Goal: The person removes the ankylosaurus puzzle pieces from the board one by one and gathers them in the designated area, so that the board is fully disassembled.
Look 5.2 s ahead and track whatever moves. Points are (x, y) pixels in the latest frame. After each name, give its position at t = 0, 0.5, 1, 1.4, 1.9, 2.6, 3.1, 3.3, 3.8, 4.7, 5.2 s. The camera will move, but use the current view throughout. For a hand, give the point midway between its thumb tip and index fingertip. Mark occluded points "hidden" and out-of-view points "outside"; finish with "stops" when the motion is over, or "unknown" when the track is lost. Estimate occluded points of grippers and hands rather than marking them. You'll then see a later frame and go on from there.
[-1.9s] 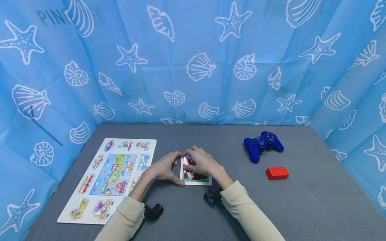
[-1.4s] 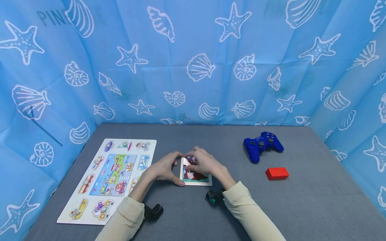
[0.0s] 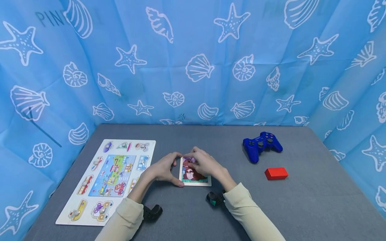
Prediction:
purple puzzle piece with dinosaur head: (191, 161) (192, 160) (196, 158) (203, 157) (211, 156) (215, 158) (215, 158) stops
right hand: (189, 161) (191, 160) (199, 158) (207, 156) (215, 155) (219, 158) (218, 157) (218, 157) (216, 158) stops

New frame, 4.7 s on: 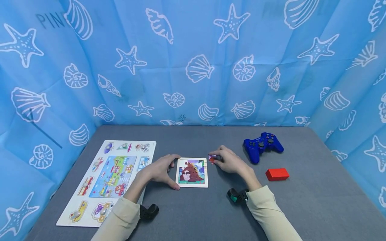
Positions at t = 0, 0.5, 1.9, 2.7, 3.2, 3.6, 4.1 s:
right hand: (216, 158) (215, 158) (190, 165) stops

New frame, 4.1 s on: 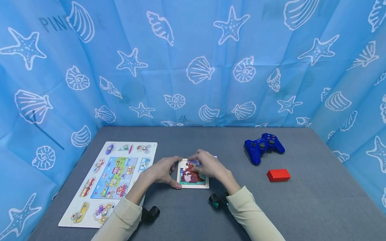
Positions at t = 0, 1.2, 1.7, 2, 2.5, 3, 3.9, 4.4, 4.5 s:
purple puzzle piece with dinosaur spikes: (194, 163) (197, 162) (212, 159) (221, 158) (225, 158) stops
right hand: (193, 165) (199, 162) (214, 158) (222, 157) (227, 159) (227, 159) (216, 158) (204, 163) (203, 164)

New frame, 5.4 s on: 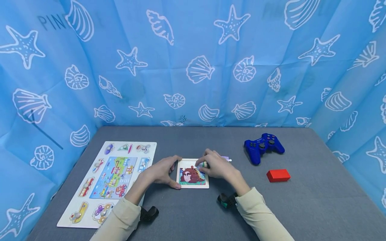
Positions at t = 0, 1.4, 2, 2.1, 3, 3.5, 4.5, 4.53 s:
puzzle piece with green leaves: (201, 165) (200, 164) (201, 165) (201, 165) (212, 159) (231, 158) (236, 161) (236, 161)
right hand: (202, 168) (201, 166) (203, 166) (203, 165) (217, 158) (234, 157) (237, 161) (237, 161)

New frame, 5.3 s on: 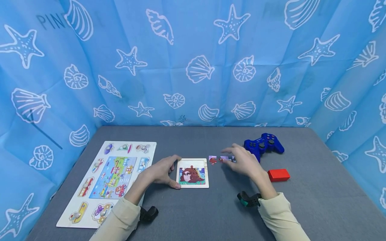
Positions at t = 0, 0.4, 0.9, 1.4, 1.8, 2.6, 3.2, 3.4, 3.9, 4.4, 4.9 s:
blue puzzle piece with dinosaur chest: (184, 172) (184, 172) (184, 172) (184, 172) (184, 172) (185, 171) (185, 171) (185, 171) (188, 170) (196, 171) (210, 170)
right hand: (226, 157) (209, 159) (191, 166) (186, 172) (186, 173) (185, 173) (185, 173) (185, 172) (186, 171) (198, 171) (212, 171)

